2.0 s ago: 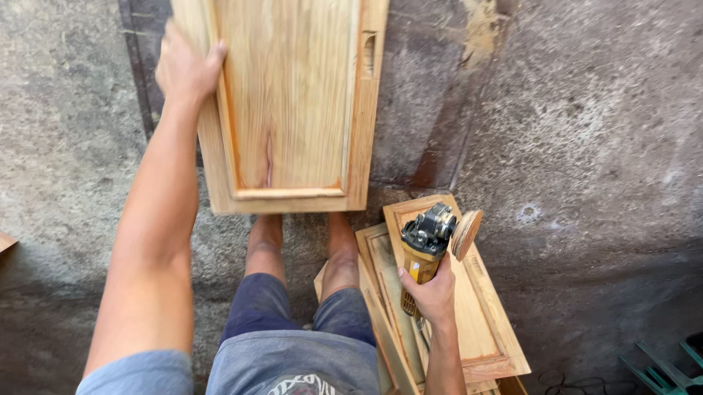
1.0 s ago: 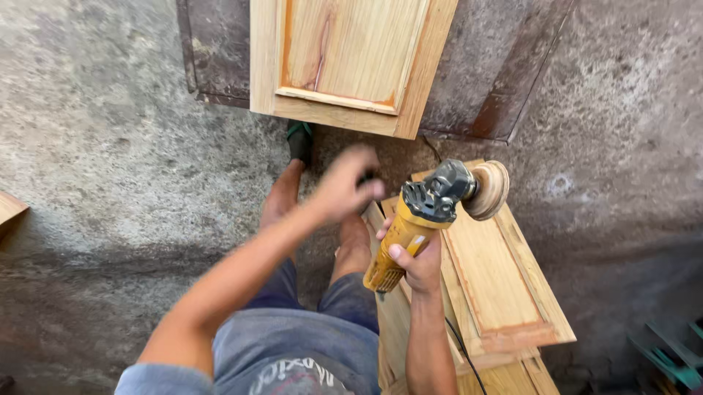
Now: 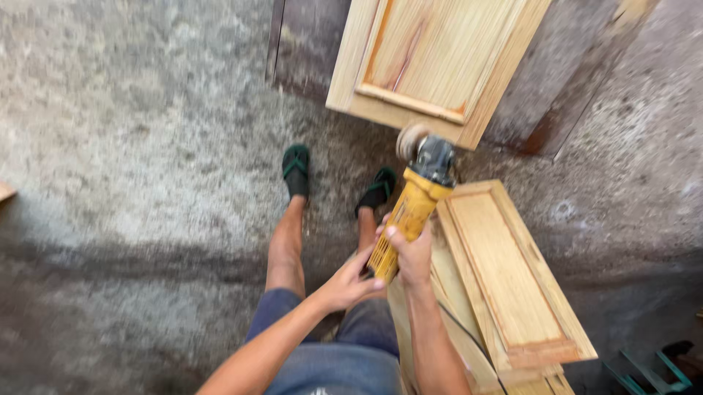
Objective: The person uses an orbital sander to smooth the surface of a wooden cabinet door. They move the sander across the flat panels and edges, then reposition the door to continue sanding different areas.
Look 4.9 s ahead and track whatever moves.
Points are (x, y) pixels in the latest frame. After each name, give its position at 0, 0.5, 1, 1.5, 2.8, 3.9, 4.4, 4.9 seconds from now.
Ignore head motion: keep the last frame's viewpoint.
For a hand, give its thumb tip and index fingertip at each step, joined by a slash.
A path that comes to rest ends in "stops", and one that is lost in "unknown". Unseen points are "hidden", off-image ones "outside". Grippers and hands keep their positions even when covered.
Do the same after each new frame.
yellow and black power sander: (418, 200) (378, 180) (365, 168) (348, 162) (344, 156) (399, 169) (389, 168) (431, 176)
left hand: (381, 282)/(382, 243) (354, 254)/(358, 221) (370, 190)/(348, 159) (356, 182)/(336, 154) (355, 176)/(337, 149) (408, 190)/(382, 161) (402, 190)/(380, 161) (439, 199)/(417, 167)
right hand: (388, 227)/(393, 214) (353, 204)/(372, 186) (346, 190)/(370, 170) (333, 189)/(356, 165) (331, 185)/(354, 159) (381, 194)/(402, 173) (375, 194)/(397, 171) (411, 199)/(431, 180)

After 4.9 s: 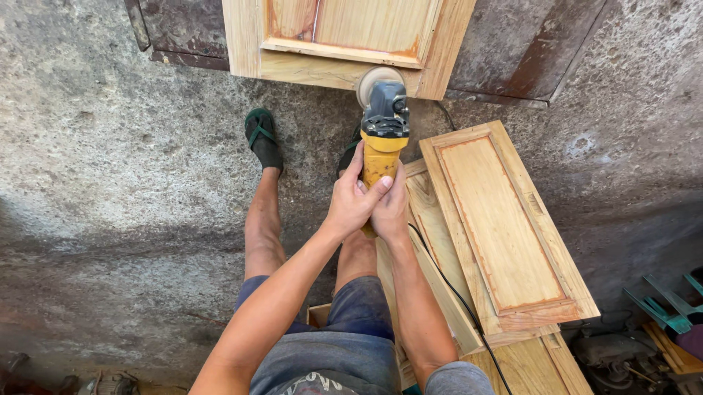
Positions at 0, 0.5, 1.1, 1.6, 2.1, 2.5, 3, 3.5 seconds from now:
yellow and black power sander: (382, 149) (373, 150) (388, 153) (403, 154) (410, 155) (326, 147) (297, 142) (379, 144)
left hand: (390, 180)/(365, 139) (387, 179)/(359, 142) (404, 183)/(378, 144) (417, 183)/(390, 145) (418, 184)/(389, 145) (339, 175)/(313, 140) (312, 170)/(291, 134) (390, 174)/(364, 139)
right hand: (360, 180)/(386, 153) (356, 184)/(382, 153) (370, 189)/(398, 157) (385, 187)/(410, 157) (386, 186)/(411, 160) (311, 182)/(336, 150) (290, 180)/(314, 143) (361, 179)/(387, 148)

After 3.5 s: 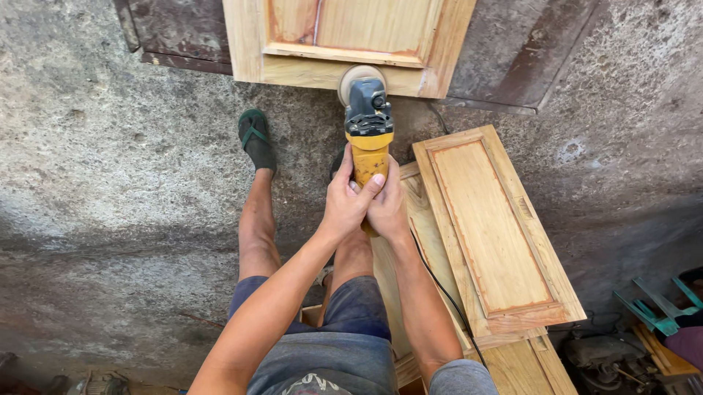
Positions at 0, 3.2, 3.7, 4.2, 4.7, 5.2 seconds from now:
wooden cabinet door with red streak: (349, 22) hidden hidden (324, 10) (319, 8) (319, 6)
yellow and black power sander: (369, 147) (306, 151) (365, 149) (389, 153) (394, 153) (402, 152)
right hand: (352, 182)/(377, 151) (293, 182)/(323, 152) (338, 174)/(372, 154) (363, 176)/(392, 159) (369, 176)/(395, 160) (377, 176)/(403, 159)

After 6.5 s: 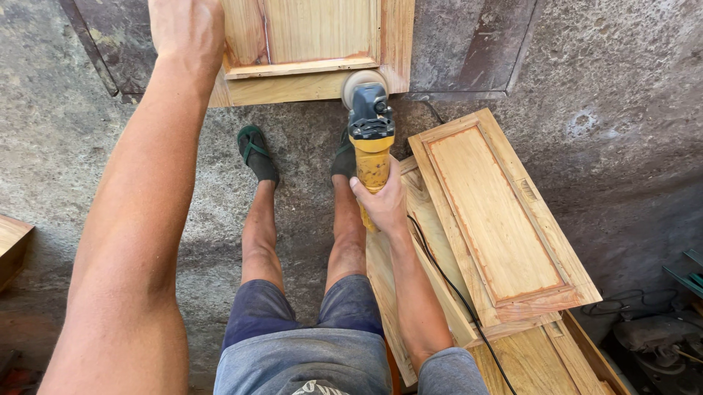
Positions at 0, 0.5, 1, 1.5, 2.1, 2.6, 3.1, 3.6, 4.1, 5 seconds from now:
wooden cabinet door with red streak: (301, 26) (293, 24) (311, 14) outside outside outside outside outside outside outside
yellow and black power sander: (371, 150) (394, 146) (321, 158) (428, 192) (456, 208) (469, 207) (384, 169) (191, 52) outside outside
left hand: (199, 9)/(203, 9) (193, 12)/(193, 12) (217, 13)/(219, 6) (227, 58)/(161, 16) (314, 53)/(281, 97) (226, 122)/(173, 122) (124, 32)/outside (87, 2)/outside (129, 25)/outside (124, 1)/outside
right hand: (352, 179)/(379, 152) (369, 175)/(396, 151) (313, 187)/(337, 157) (397, 215)/(417, 193) (422, 231)/(442, 207) (435, 230)/(456, 208) (354, 205)/(380, 171) (174, 102)/(206, 56) (133, 50)/(146, 3) (133, 39)/outside

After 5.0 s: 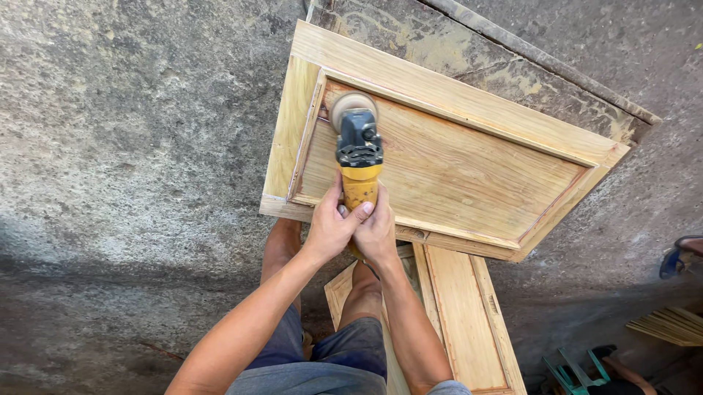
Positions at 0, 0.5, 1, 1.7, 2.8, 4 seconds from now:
yellow and black power sander: (360, 177) (350, 174) (379, 182) (379, 189) (398, 189) (454, 215)
left hand: (372, 206)/(350, 167) (362, 202)/(346, 166) (390, 211)/(369, 171) (391, 218)/(374, 182) (410, 219)/(387, 177) (468, 243)/(452, 208)
right hand: (343, 207)/(364, 182) (335, 205)/(357, 177) (361, 212)/(382, 185) (363, 221)/(383, 191) (379, 222)/(399, 194) (435, 244)/(458, 215)

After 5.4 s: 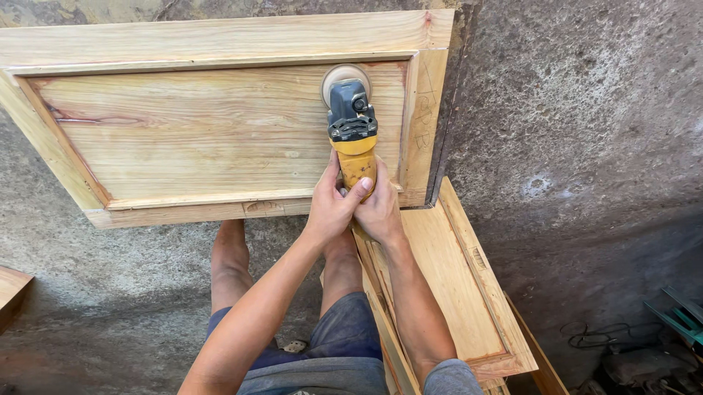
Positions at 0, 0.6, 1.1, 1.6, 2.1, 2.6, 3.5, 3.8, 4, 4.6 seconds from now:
yellow and black power sander: (354, 150) (387, 148) (378, 144) (384, 145) (341, 158) (208, 160) (145, 167) (127, 171) (125, 163) (125, 189)
left hand: (370, 181)/(348, 143) (399, 180)/(373, 138) (393, 174)/(368, 134) (396, 176)/(372, 133) (351, 189)/(327, 145) (211, 194)/(192, 153) (141, 200)/(126, 163) (122, 201)/(113, 165) (123, 195)/(114, 157) (116, 219)/(109, 182)
right hand: (341, 188)/(364, 155) (365, 185)/(392, 153) (360, 180)/(385, 149) (361, 180)/(390, 151) (325, 193)/(349, 163) (216, 197)/(226, 162) (160, 200)/(164, 172) (146, 204)/(153, 173) (138, 198)/(141, 167) (142, 220)/(148, 190)

